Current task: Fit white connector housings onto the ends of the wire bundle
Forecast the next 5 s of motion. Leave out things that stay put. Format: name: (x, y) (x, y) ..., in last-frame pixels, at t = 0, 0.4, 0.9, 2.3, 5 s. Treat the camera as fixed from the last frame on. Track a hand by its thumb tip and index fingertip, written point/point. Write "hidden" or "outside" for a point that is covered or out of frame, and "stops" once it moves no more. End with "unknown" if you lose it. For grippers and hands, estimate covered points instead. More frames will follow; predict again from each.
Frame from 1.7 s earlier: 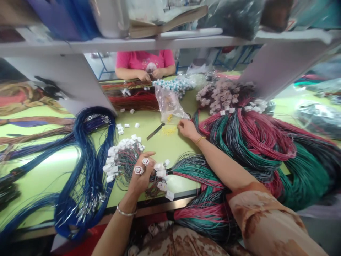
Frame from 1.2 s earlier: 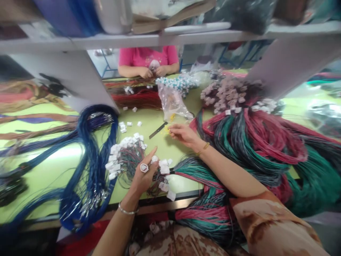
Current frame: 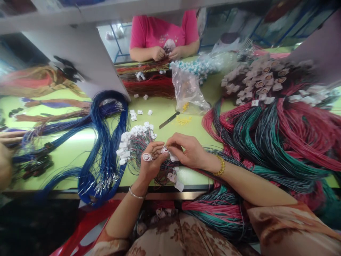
left hand: (169, 154)/(163, 145) (170, 154)/(164, 148) (172, 154)/(172, 159) (160, 147)/(159, 148) (156, 185)/(160, 175)
right hand: (170, 147)/(167, 150) (171, 149)/(168, 153) (184, 125)/(179, 125) (165, 137)/(166, 135) unknown

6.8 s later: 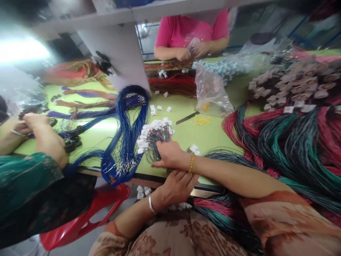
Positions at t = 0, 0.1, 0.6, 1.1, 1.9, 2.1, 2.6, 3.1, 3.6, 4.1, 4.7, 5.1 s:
wire bundle with white connectors: (157, 138) (157, 137) (157, 136) (165, 130) (166, 131) (166, 131) (163, 133) stops
left hand: (191, 183)/(197, 175) (186, 198)/(192, 189) (156, 140)/(154, 140) (173, 133)/(165, 126) (179, 138)/(174, 129) (180, 137)/(175, 127) (175, 135)/(169, 128) (172, 135)/(169, 131) (169, 136)/(165, 130) (170, 135)/(167, 131) (172, 134)/(167, 131) (170, 133)/(164, 130)
right hand: (152, 163)/(159, 148) (155, 156)/(160, 150) (158, 154)/(163, 153) (176, 136)/(175, 136) (196, 125)/(193, 127) (200, 124)/(200, 125) (197, 119)/(196, 120) (176, 133)/(176, 132) (178, 133)/(176, 134) (174, 133)/(178, 131) (174, 133)/(178, 131) (170, 141)/(168, 133)

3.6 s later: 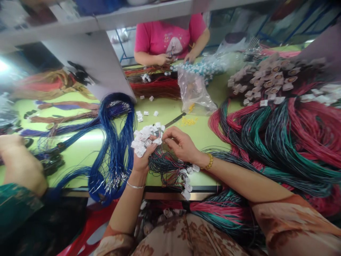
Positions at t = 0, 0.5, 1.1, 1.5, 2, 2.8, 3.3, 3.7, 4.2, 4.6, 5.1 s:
left hand: (157, 144)/(153, 138) (158, 144)/(155, 139) (159, 142)/(154, 138) (158, 141)/(152, 137) (161, 140)/(158, 144) (159, 145)/(159, 143) (161, 146)/(159, 144) (158, 144)/(157, 141) (160, 147)/(153, 145) (163, 147)/(156, 145) (151, 140)/(153, 141)
right hand: (166, 140)/(164, 141) (162, 141)/(165, 138) (162, 140)/(165, 138) (159, 149)/(156, 141) (164, 186)/(165, 186) (193, 124)/(193, 126) (176, 131)/(177, 130) (159, 143)/(162, 143) (162, 142)/(163, 139) (164, 143)/(165, 139) (163, 150)/(160, 149)

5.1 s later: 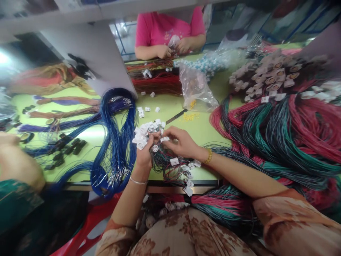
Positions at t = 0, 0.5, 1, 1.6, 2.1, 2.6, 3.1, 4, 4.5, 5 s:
left hand: (154, 134)/(155, 136) (154, 134)/(154, 143) (163, 141)/(155, 144) (162, 140)/(157, 140) (170, 150)/(165, 145) (165, 140)/(162, 139) (163, 140)/(161, 138) (163, 143)/(159, 138) (165, 141)/(161, 138) (162, 139)/(157, 134)
right hand: (165, 144)/(163, 143) (159, 163)/(158, 158) (166, 157)/(161, 151) (161, 163)/(160, 157) (168, 138)/(174, 148) (183, 121)/(184, 122) (180, 119)/(180, 121) (164, 138)/(164, 140) (166, 140)/(165, 138) (164, 141)/(167, 144)

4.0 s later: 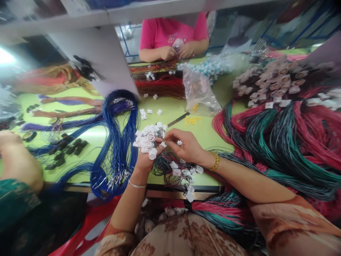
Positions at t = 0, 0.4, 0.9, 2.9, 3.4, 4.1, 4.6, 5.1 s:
right hand: (166, 141)/(166, 143) (168, 143)/(167, 142) (165, 145)/(168, 147) (174, 139)/(172, 141) (164, 149)/(157, 142) (187, 122)/(184, 123) (187, 120)/(185, 121) (175, 121)/(177, 122)

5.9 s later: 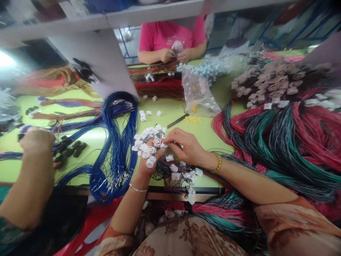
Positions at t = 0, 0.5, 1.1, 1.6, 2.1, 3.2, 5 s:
left hand: (165, 148)/(163, 142) (166, 147)/(163, 144) (161, 142)/(161, 137) (173, 151)/(169, 142) (172, 151)/(170, 146) (165, 148)/(163, 142) unknown
right hand: (169, 142)/(163, 145) (167, 142)/(170, 141) (164, 145)/(160, 141) (175, 189)/(167, 180) (193, 125)/(195, 125) (171, 143)/(167, 145) (196, 123)/(197, 124)

